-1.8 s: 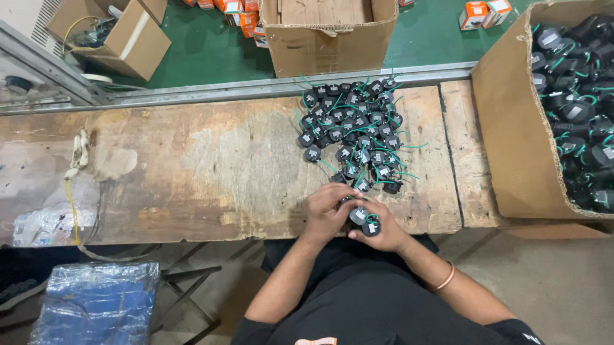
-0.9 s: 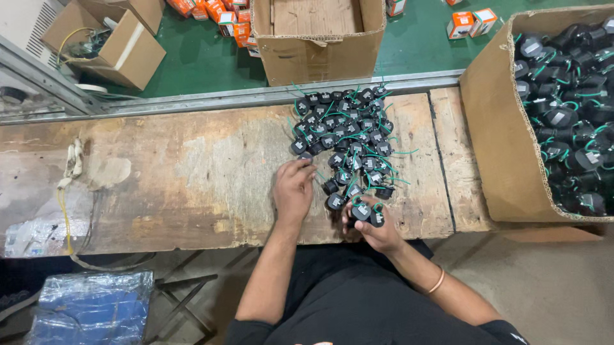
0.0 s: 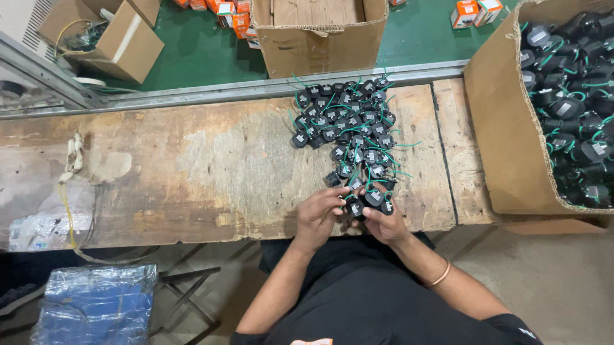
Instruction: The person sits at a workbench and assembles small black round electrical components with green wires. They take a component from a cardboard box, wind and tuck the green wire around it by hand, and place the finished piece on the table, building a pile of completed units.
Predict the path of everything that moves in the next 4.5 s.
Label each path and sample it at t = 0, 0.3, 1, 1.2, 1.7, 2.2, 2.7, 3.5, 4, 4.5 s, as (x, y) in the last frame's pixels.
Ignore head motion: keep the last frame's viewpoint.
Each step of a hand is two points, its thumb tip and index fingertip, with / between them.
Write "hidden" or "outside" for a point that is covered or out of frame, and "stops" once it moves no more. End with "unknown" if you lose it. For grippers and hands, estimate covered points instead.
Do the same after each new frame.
black round component with green wire: (386, 206) (383, 215) (387, 203) (384, 208) (376, 217) (381, 213) (390, 229) outside hidden hidden
black round component with green wire: (374, 196) (370, 207) (379, 190) (377, 194) (369, 203) (372, 199) (377, 215) hidden hidden hidden
black round component with green wire: (332, 179) (332, 179) (358, 193) (356, 219) (342, 218) (348, 218) (361, 228) hidden hidden hidden
black round component with green wire: (352, 200) (352, 200) (352, 200) (352, 200) (352, 200) (352, 200) (352, 200) (352, 200) (352, 200) (325, 192)
left hand: (344, 209)/(340, 203) (346, 204)/(336, 203) (342, 206)/(341, 197) (353, 200)/(353, 194) (346, 222)/(338, 217) (349, 214)/(340, 216) (300, 196)/(296, 192) (312, 202)/(309, 196) (306, 194)/(301, 187) (333, 214)/(331, 182)
right hand: (366, 212)/(364, 193) (362, 221)/(358, 204) (374, 212)/(370, 182) (367, 215)/(366, 186) (354, 217)/(360, 198) (364, 220)/(362, 194) (365, 244)/(364, 213) (606, 36)/outside unknown

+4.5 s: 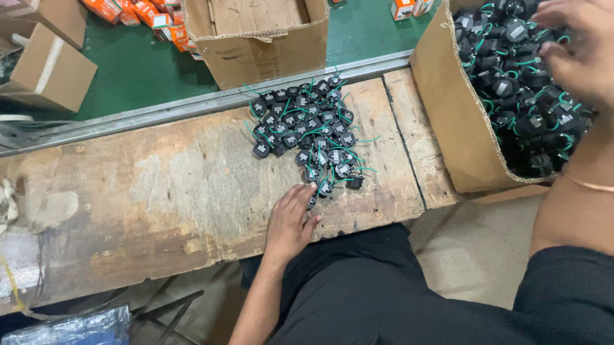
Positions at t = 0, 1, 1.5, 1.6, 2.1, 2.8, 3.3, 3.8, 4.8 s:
black round component with green wire: (311, 202) (334, 229) (315, 240) (313, 235) (320, 218) (316, 215) (332, 198) (337, 211) (350, 242)
black round component with green wire: (303, 157) (303, 157) (303, 157) (300, 158) (318, 214) hidden hidden hidden hidden
black round component with green wire: (312, 173) (312, 173) (312, 173) (312, 173) (312, 173) (305, 174) (307, 200) (331, 211) hidden
black round component with green wire: (325, 188) (325, 188) (325, 188) (325, 188) (325, 188) (325, 188) (325, 188) (325, 188) (291, 191)
left hand: (318, 217)/(312, 186) (321, 221)/(318, 216) (299, 188)/(299, 178) (298, 176)/(301, 166) (301, 197)/(304, 191) (304, 179)/(290, 165) (303, 199)/(300, 189) (319, 219)/(315, 213) (296, 203)/(289, 185)
right hand: (531, 53)/(523, 27) (327, 233)/(321, 211) (317, 245)/(311, 228) (319, 240)/(308, 221) (322, 226)/(316, 196) (317, 223)/(318, 205) (321, 220)/(322, 190) (321, 224)/(321, 205) (327, 228)/(334, 218)

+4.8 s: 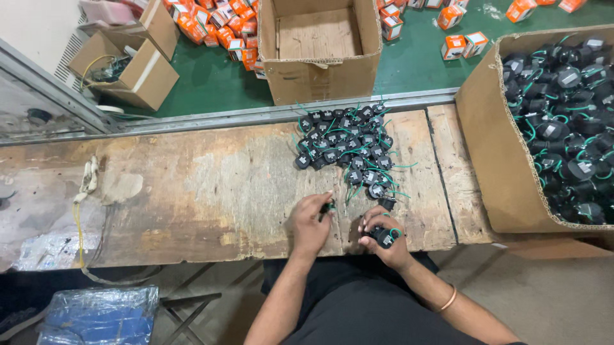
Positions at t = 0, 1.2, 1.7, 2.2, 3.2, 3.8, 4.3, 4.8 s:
black round component with green wire: (386, 239) (365, 245) (416, 252) outside hidden hidden hidden hidden
black round component with green wire: (326, 206) (348, 239) (400, 241) hidden hidden hidden hidden hidden
black round component with green wire: hidden hidden hidden hidden (536, 125) (336, 254) (341, 250) (364, 241)
left hand: (333, 212)/(331, 195) (322, 228)/(316, 224) (309, 215)/(305, 217) (311, 217)/(309, 217) (302, 219)/(301, 218) (332, 247)/(336, 243) (332, 251)/(325, 244) (315, 247)/(309, 242)
right hand: (360, 239)/(367, 232) (345, 251)/(345, 228) (385, 252)/(386, 233) (608, 73)/outside (535, 149)/(536, 152) (341, 257)/(340, 231) (338, 261)/(337, 247) (368, 245)/(359, 230)

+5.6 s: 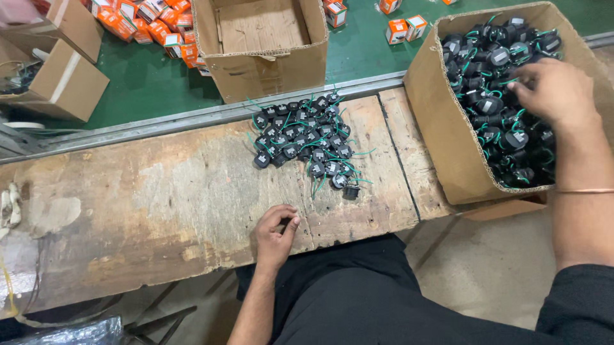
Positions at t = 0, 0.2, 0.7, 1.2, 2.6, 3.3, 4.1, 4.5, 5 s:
black round component with green wire: (262, 160) (262, 160) (262, 160) (262, 160) (262, 160) (262, 160) (280, 197) (284, 207) (307, 227)
left hand: (298, 217)/(294, 217) (299, 222)/(295, 222) (287, 217)/(285, 215) (341, 241)/(342, 225) (300, 258)/(289, 251) (248, 197)/(229, 180) (276, 190)/(269, 174) (292, 207)/(289, 194) (306, 219)/(305, 214)
right hand: (516, 89)/(521, 79) (516, 94)/(515, 87) (564, 71)/(567, 64) (355, 243)/(350, 238) (345, 260)/(332, 245) (362, 217)/(365, 207) (307, 242)/(300, 234) (310, 237)/(302, 219) (308, 239)/(303, 222)

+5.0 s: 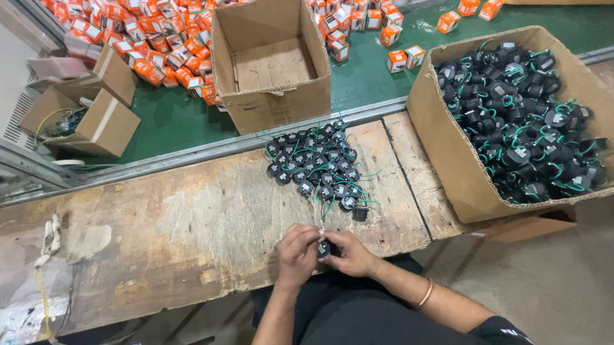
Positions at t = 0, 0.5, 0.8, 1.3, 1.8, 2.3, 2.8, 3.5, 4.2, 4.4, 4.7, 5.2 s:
black round component with green wire: (322, 249) (323, 249) (328, 247) (327, 245) (335, 245) (331, 245) (330, 245) (328, 246) (333, 243) (338, 233) (338, 236) (337, 241)
black round component with green wire: (283, 177) (283, 177) (283, 177) (281, 183) (281, 203) (319, 236) (323, 245) hidden hidden hidden hidden hidden
black round component with green wire: (273, 170) (273, 170) (273, 170) (273, 170) (273, 170) (273, 170) (273, 170) (273, 170) (277, 197) (283, 199) (322, 239) (320, 244)
left hand: (319, 238)/(318, 234) (325, 239)/(316, 237) (317, 229)/(311, 222) (294, 200)/(287, 189) (295, 204)/(288, 195) (329, 233)/(321, 225) (323, 243)/(318, 235) (272, 188)/(262, 177) (275, 195)/(263, 180) (280, 202)/(278, 193) (314, 227)/(317, 221) (319, 234)/(308, 229)
right hand: (323, 259)/(318, 242) (322, 257)/(319, 239) (324, 256)/(323, 242) (321, 251)/(312, 234) (327, 253)/(320, 235) (321, 252)/(321, 239) (320, 255)/(320, 241) (316, 252)/(317, 240) (321, 245)/(316, 240) (323, 242)/(323, 224) (316, 254)/(317, 227) (316, 255)/(318, 236)

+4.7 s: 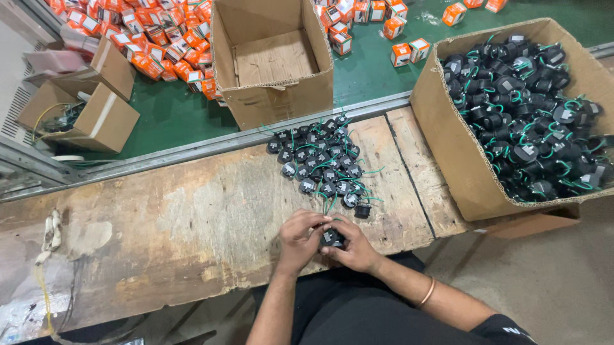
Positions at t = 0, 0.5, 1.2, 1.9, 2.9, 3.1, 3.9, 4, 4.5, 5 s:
black round component with green wire: (346, 235) (345, 240) (345, 248) (349, 242) (379, 267) (440, 260) (583, 100) hidden hidden hidden
black round component with green wire: (289, 170) (289, 170) (288, 187) (332, 235) (360, 262) (419, 260) hidden hidden hidden hidden
black round component with green wire: (307, 186) (307, 186) (307, 186) (307, 186) (309, 195) (308, 199) (286, 209) (286, 211) (355, 245) (337, 246)
left hand: (322, 226)/(325, 220) (327, 232)/(316, 227) (283, 189)/(281, 183) (326, 237)/(327, 230) (300, 204)/(297, 193) (296, 205)/(289, 193) (276, 205)/(264, 200) (275, 206)/(267, 202) (342, 230)/(339, 229) (333, 248)/(326, 245)
right hand: (323, 253)/(324, 225) (323, 254)/(325, 234) (325, 255)/(327, 241) (329, 253)/(330, 229) (353, 277)/(350, 257) (413, 261)/(408, 246) (562, 105)/(588, 88) (566, 104)/(587, 89) (368, 259)/(357, 221) (330, 255)/(328, 241)

